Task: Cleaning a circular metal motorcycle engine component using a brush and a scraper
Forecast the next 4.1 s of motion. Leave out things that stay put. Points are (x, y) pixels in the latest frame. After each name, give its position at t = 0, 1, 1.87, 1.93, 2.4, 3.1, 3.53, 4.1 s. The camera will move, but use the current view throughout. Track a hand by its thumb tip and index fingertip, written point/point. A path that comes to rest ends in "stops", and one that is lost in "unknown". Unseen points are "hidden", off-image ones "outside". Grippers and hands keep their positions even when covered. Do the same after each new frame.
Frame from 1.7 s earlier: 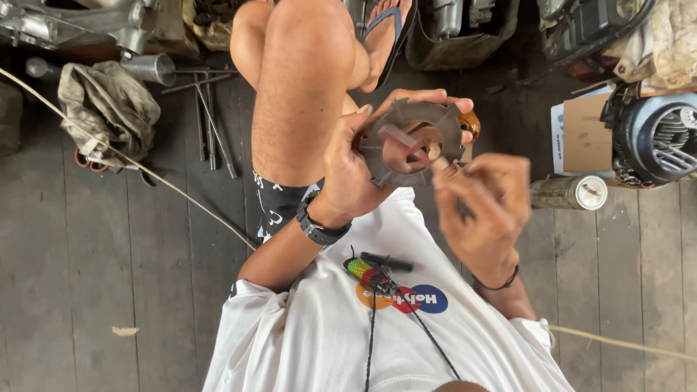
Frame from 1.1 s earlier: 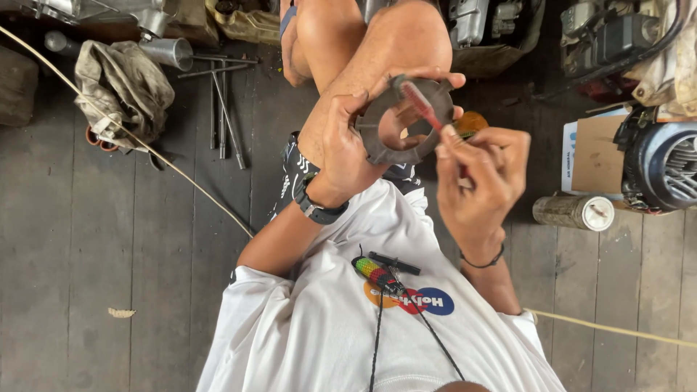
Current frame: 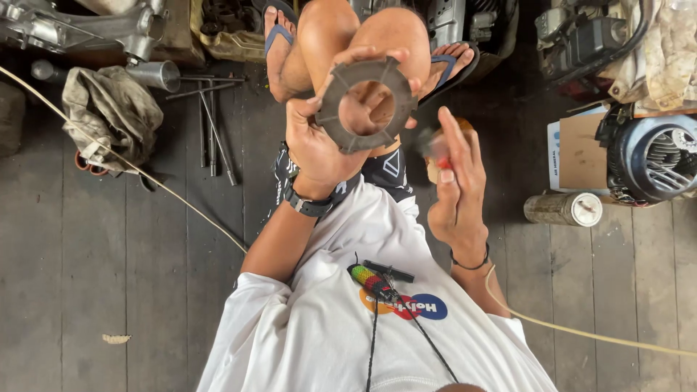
notched metal clutch ring: (367, 106) (368, 111) (355, 108) (350, 109) (353, 111) (343, 112) (360, 107) (341, 118)
pink toothbrush: (442, 161) (388, 133) (365, 141) (375, 128) (374, 138) (372, 123) (372, 132) (367, 130)
left hand: (316, 101)/(369, 49) (328, 92)/(381, 65) (307, 103)/(356, 63) (305, 102)/(363, 64) (297, 105)/(356, 63) (272, 97)/(351, 74) (307, 105)/(368, 77) (289, 110)/(339, 63)
right hand: (445, 169)/(440, 116) (398, 149)/(386, 130) (384, 151)/(368, 134) (386, 148)/(371, 131) (359, 161)/(377, 126) (387, 147)/(374, 117) (383, 153)/(371, 129) (387, 157)/(382, 132)

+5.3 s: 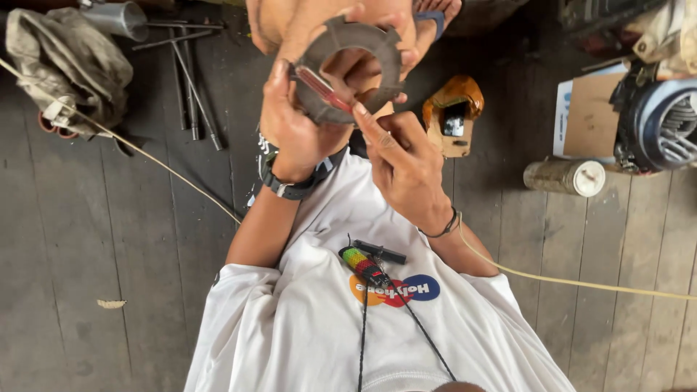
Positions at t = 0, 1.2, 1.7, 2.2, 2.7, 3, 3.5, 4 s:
notched metal clutch ring: (348, 72) (343, 93) (340, 102) (346, 97) (344, 105) (347, 98) (351, 92) (348, 84)
pink toothbrush: (351, 110) (376, 108) (372, 107) (370, 108) (380, 106) (373, 102) (376, 105) (376, 98)
left hand: (279, 70)/(333, 102) (290, 76)/(356, 34) (280, 85)/(362, 48) (287, 91)/(366, 37) (281, 84)/(365, 70) (286, 81)/(366, 38) (293, 76)/(352, 46) (282, 74)/(335, 66)
right hand: (371, 133)/(356, 110) (384, 133)/(372, 109) (384, 130)/(370, 101) (383, 131)/(369, 105) (394, 126)/(381, 99) (389, 129)/(377, 104) (385, 126)/(378, 102) (385, 120)/(380, 93)

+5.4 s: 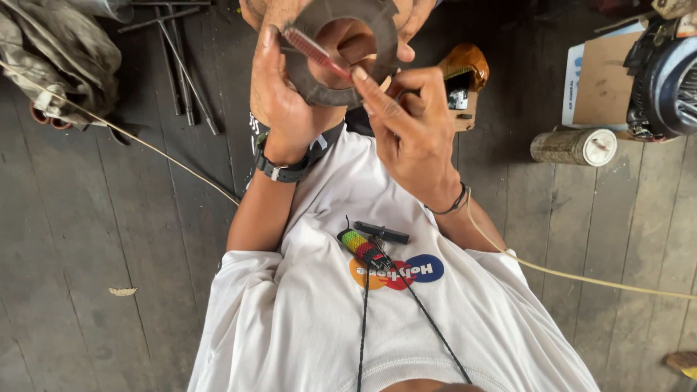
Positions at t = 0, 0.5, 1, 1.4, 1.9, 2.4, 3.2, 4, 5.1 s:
notched metal clutch ring: (341, 50) (334, 52) (338, 57) (341, 49) (327, 41) (323, 41) (315, 48) stops
pink toothbrush: (353, 77) (352, 76) (353, 82) (348, 100) (318, 101) (313, 97) (304, 106) stops
left hand: (271, 41)/(315, 22) (267, 41)/(320, 14) (267, 53)/(317, 17) (307, 57)/(366, 20) (278, 47)/outside (273, 44)/outside (259, 61)/(292, 24) (267, 50)/outside (270, 55)/(306, 2)
right hand: (370, 98)/(355, 76) (369, 94)/(355, 73) (371, 101)/(357, 76) (443, 108)/(447, 66) (456, 125)/(464, 107) (456, 119)/(458, 98) (459, 107)/(462, 89) (457, 110)/(458, 91) (459, 109)/(465, 87)

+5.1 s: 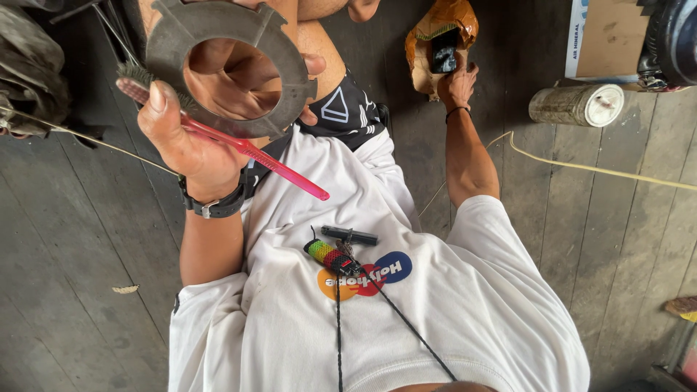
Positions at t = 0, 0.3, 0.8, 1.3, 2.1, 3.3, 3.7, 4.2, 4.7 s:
left hand: (168, 89)/(199, 17) (165, 88)/(205, 9) (145, 90)/(172, 56) (159, 85)/(188, 17) (152, 83)/(232, 14) (152, 86)/(221, 3) (158, 84)/(222, 3) (160, 86)/(209, 4) (161, 87)/(195, 19)
right hand: (450, 79)/(456, 52) (452, 77)/(457, 50) (449, 87)/(451, 59) (447, 85)/(449, 62) (444, 86)/(444, 66) (444, 87)/(444, 65) (445, 82)/(448, 58) (441, 82)/(444, 54) (439, 73)/(457, 41)

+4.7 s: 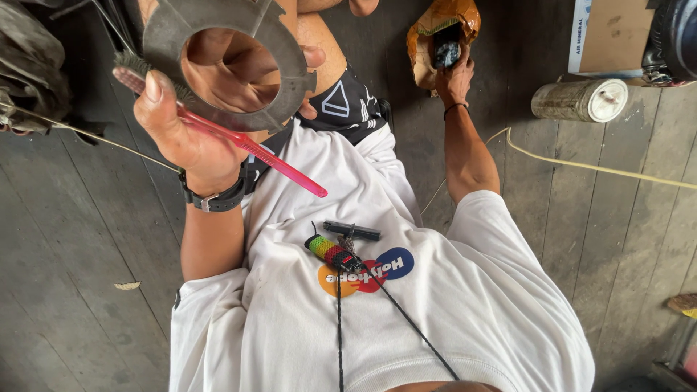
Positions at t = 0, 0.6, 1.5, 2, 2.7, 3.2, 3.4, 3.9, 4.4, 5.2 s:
notched metal clutch ring: (228, 62) (222, 59) (226, 32) (223, 43) (217, 40) (228, 39) (230, 38) (225, 38) stops
pink toothbrush: (224, 133) (221, 131) (224, 111) (223, 118) (220, 117) (228, 114) (229, 113) (225, 112) (221, 106) (222, 107)
orange tape-wrapped cardboard holder: (442, 41) (441, 43) (435, 46) (431, 53) (422, 63) stops
black smartphone: (446, 50) (446, 50) (437, 59) (432, 64) (424, 73) (425, 73) (428, 69) (426, 69) (428, 77) (429, 74)
left hand: (164, 82)/(198, 12) (144, 89)/(160, 69) (147, 72)/(165, 58) (140, 74)/outside (134, 65)/outside (145, 60)/outside (145, 58)/outside (148, 63)/outside (138, 56)/outside (141, 54)/outside
right hand: (444, 69)/(463, 36) (426, 71)/(468, 47) (415, 79)/(459, 61) (412, 80)/(435, 63) (403, 92)/(443, 58) (418, 70)/(433, 55) (413, 73)/(443, 56) (407, 80)/(439, 55) (408, 88)/(440, 62) (415, 80)/(437, 62)

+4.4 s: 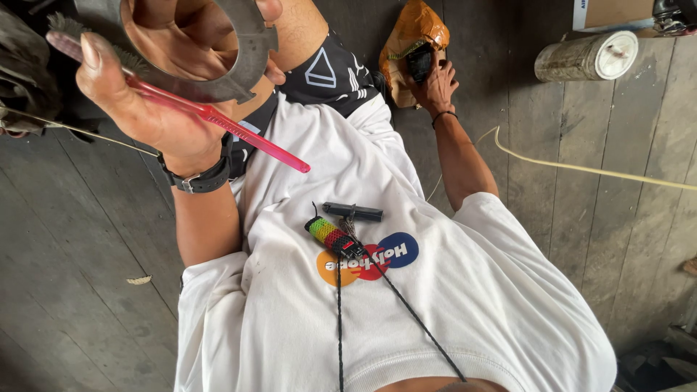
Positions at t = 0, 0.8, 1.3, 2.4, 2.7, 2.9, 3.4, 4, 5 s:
left hand: (85, 56)/outside (88, 54)/outside (93, 54)/outside (80, 54)/(118, 21) (87, 48)/(138, 14) (243, 41)/(107, 49) (279, 62)/(110, 40) (81, 54)/outside (284, 62)/(113, 40)
right hand: (400, 76)/(433, 47) (407, 68)/(429, 47) (408, 67)/(430, 45) (406, 96)/(431, 61) (403, 74)/(428, 51) (400, 65)/(424, 48) (407, 79)/(434, 52) (406, 66)/(428, 50) (419, 75)/(432, 54)

